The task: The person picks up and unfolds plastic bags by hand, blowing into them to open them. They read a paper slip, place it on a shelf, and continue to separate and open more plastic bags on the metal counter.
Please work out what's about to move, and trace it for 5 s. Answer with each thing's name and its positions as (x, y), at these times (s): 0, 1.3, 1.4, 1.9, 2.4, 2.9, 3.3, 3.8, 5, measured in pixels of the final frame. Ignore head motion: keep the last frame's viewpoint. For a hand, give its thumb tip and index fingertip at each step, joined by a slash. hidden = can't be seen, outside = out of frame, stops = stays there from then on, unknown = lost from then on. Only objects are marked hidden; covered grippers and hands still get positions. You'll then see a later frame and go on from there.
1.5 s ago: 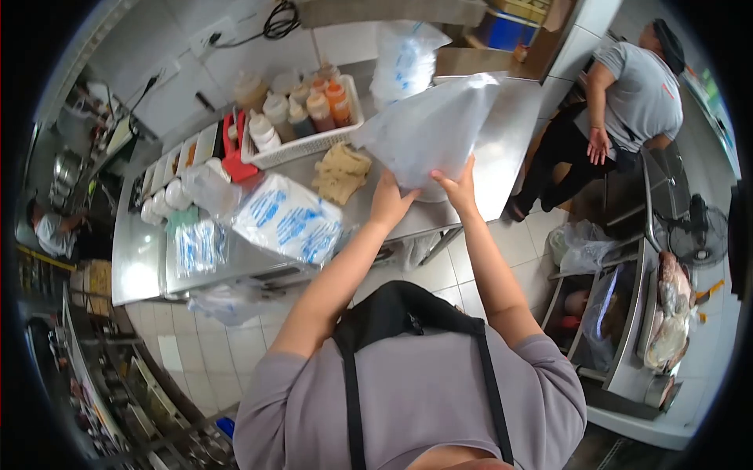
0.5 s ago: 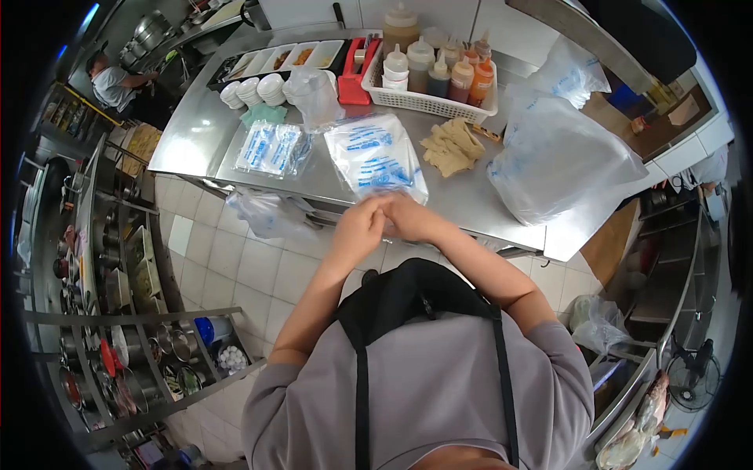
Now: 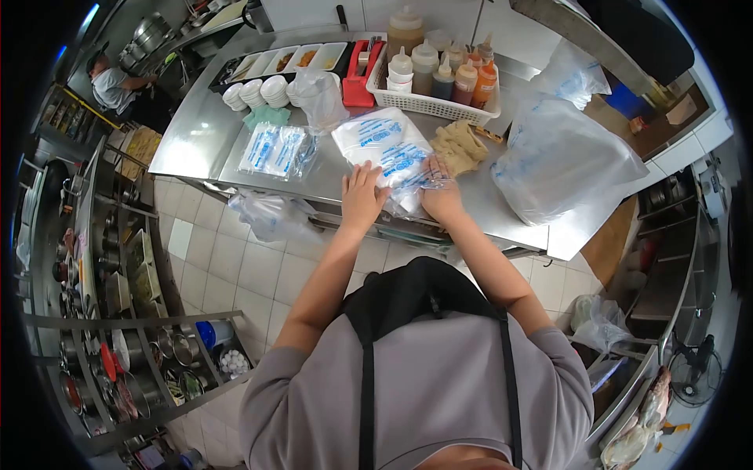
blue-printed pack of plastic bags: (386, 153) (388, 152) (388, 152) (383, 155) (407, 155) (407, 153) (401, 154) hidden (439, 130)
translucent plastic bag: hidden hidden hidden hidden hidden hidden hidden (428, 144) (471, 208)
left hand: (389, 187)/(379, 166) (409, 207)/(408, 201) (413, 209)/(412, 203) (421, 220)/(412, 205) (410, 187)/(404, 192) (412, 212)/(405, 201) (408, 211)/(408, 197) (402, 244)/(406, 235) (513, 193)/(510, 163)
right hand: (419, 179)/(421, 159) (410, 175)/(416, 157) (408, 177)/(413, 162) (414, 203)/(413, 190) (442, 212)/(436, 204) (417, 185)/(414, 169) (400, 215)/(403, 209) (539, 148)/(522, 143) (515, 184)/(523, 188)

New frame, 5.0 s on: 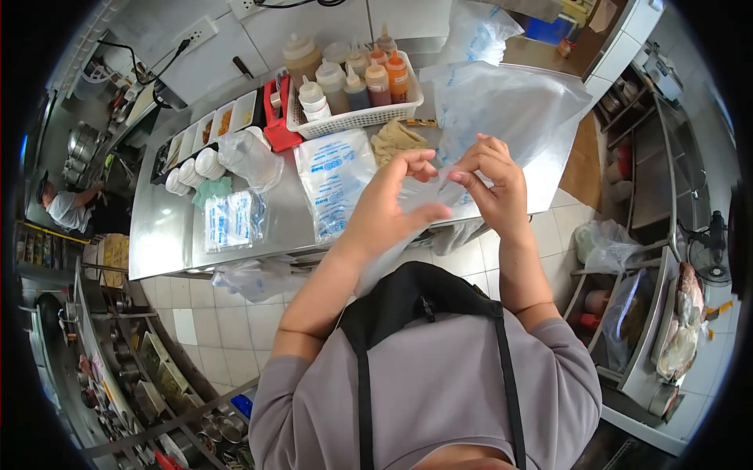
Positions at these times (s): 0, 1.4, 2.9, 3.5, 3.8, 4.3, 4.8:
blue-printed pack of plastic bags: (337, 179) (337, 179) (340, 183) (324, 188) (332, 181) (344, 177) (344, 207)
translucent plastic bag: (409, 226) (514, 180) (496, 117) stops
translucent plastic bag: hidden hidden hidden hidden hidden (379, 174) (430, 194)
left hand: (448, 189)/(436, 159) (415, 32)/(427, 58) (380, 276)/(360, 275) (385, 235)/(362, 208) (374, 220)/(357, 199) (386, 224)/(369, 209) (401, 274)/(402, 220)
right hand: (450, 175)/(461, 175) (629, 150)/(614, 129) (355, 248)/(351, 241) (351, 196)/(350, 194) (361, 188)/(352, 183) (429, 124)/(421, 125) (515, 78)/(505, 70)

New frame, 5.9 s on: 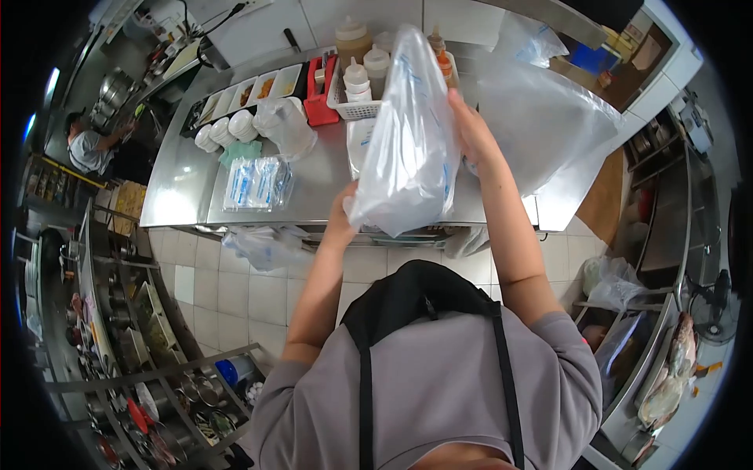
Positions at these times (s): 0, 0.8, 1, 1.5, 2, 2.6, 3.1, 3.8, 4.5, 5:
translucent plastic bag: (407, 143) (443, 155) (460, 165) (477, 174) (503, 176) (528, 183) (518, 168) (525, 133) (583, 131) (583, 131)
translucent plastic bag: hidden (234, 181) (315, 159) (400, 175) (424, 179) (429, 182) (378, 97) (453, 227) (467, 280) (501, 294)
translucent plastic bag: hidden hidden hidden hidden hidden hidden hidden hidden (404, 210) (439, 211)
left hand: (367, 198)/(367, 176) (209, 156)/(205, 144) (330, 91)/(335, 87) (482, 101)/(470, 90) (523, 99)/(516, 73) (557, 156)/(543, 153) (454, 61)/(470, 78) (484, 169)/(471, 163) (468, 149)/(461, 150) (521, 154)/(515, 129)
right hand: (442, 95)/(432, 100) (500, 55)/(492, 53) (479, 42)/(470, 46) (509, 59)/(499, 56) (555, 81)/(548, 80) (618, 111)/(610, 121) (643, 151)/(633, 133) (538, 190)/(539, 174) (569, 175)/(581, 164) (530, 126)/(527, 129)

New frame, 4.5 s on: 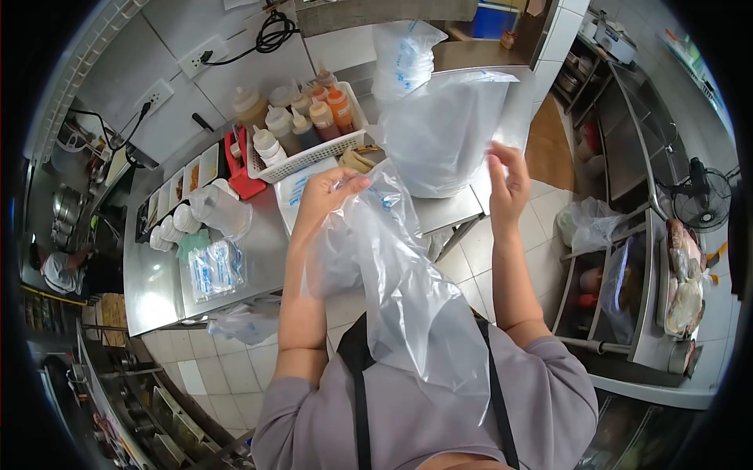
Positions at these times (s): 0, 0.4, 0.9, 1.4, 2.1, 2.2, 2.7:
translucent plastic bag: (414, 300) (444, 305) (482, 299) (553, 315) (437, 114) (418, 116) (421, 131)
translucent plastic bag: (332, 258) (354, 253) hidden hidden (391, 189) (391, 204) (413, 228)
left hand: (369, 179)/(365, 182) (411, 167)/(398, 145) (486, 161)/(471, 142) (489, 296)/(488, 279) (373, 118)/(383, 112) (393, 150)/(395, 144) (392, 172)/(393, 167)
right hand: (480, 159)/(489, 141) (411, 135)/(412, 138) (506, 135)/(512, 146) (647, 168)/(628, 186) (506, 97)/(495, 84) (478, 142)/(467, 127) (472, 169)/(475, 143)

